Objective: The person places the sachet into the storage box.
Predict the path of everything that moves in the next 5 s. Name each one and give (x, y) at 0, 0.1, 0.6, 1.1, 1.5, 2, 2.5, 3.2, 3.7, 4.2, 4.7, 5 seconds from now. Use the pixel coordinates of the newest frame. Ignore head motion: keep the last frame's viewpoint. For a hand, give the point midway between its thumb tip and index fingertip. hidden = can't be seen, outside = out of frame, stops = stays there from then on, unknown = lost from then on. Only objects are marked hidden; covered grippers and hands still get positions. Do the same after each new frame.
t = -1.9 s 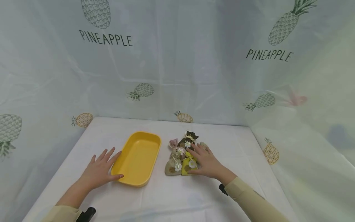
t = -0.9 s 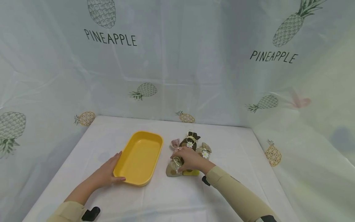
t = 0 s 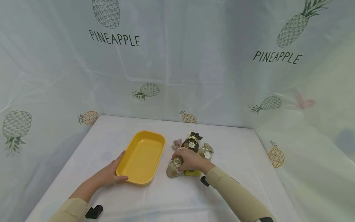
beige sachet with white flower: (174, 167) (173, 166) (167, 153) (154, 143) (148, 139) (145, 138) stops
right hand: (176, 168) (175, 166) (168, 152) (156, 142) (149, 139) (146, 137) (142, 138) (142, 138) (148, 135) (167, 137) (183, 149) (190, 154)

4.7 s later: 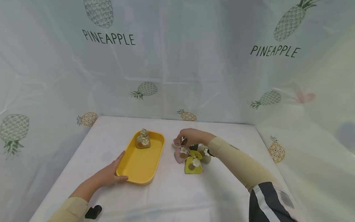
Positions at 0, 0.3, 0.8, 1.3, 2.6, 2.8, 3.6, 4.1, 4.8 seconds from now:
yellow sachet: (194, 163) (194, 163) (194, 163) (194, 164) (194, 163) (191, 160) (171, 142) (158, 139) (153, 141)
right hand: (182, 147) (189, 153) (195, 162) (194, 165) (192, 163) (191, 160) (172, 140) (158, 137) (153, 139)

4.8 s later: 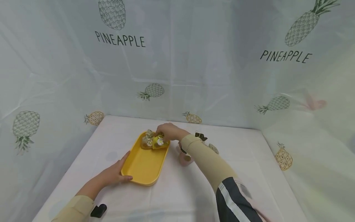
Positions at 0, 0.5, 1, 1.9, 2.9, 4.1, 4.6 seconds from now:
pink sachet: (184, 157) (184, 157) (184, 157) (184, 157) (187, 155) (180, 150) (168, 147)
right hand: (159, 141) (158, 144) (160, 142) (179, 146) (188, 155) (179, 152) (170, 145)

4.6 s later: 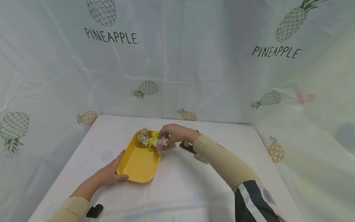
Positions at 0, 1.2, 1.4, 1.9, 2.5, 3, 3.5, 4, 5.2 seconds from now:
pink sachet: (163, 145) (140, 146) (139, 146) stops
right hand: (165, 143) (139, 144) (140, 145) (138, 147) (138, 149) (138, 148) (149, 146) (170, 145) (191, 142)

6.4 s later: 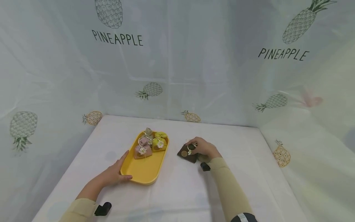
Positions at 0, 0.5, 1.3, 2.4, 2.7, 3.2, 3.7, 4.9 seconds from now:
dark brown sachet: (189, 152) (180, 148) (155, 144) (155, 151) stops
right hand: (189, 151) (180, 147) (156, 142) (155, 150) (156, 152) (156, 153) (167, 149) (211, 154)

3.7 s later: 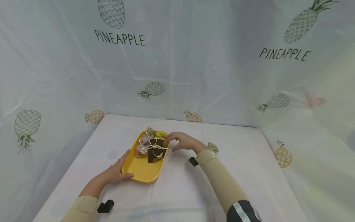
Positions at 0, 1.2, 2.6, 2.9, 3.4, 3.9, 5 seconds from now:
beige sachet with white flower: (212, 149) (210, 155) (206, 157) (201, 156) (185, 152) (168, 152) (143, 154)
right hand: (168, 148) (212, 154) (208, 157) (202, 156) (184, 153) (167, 154) (143, 155)

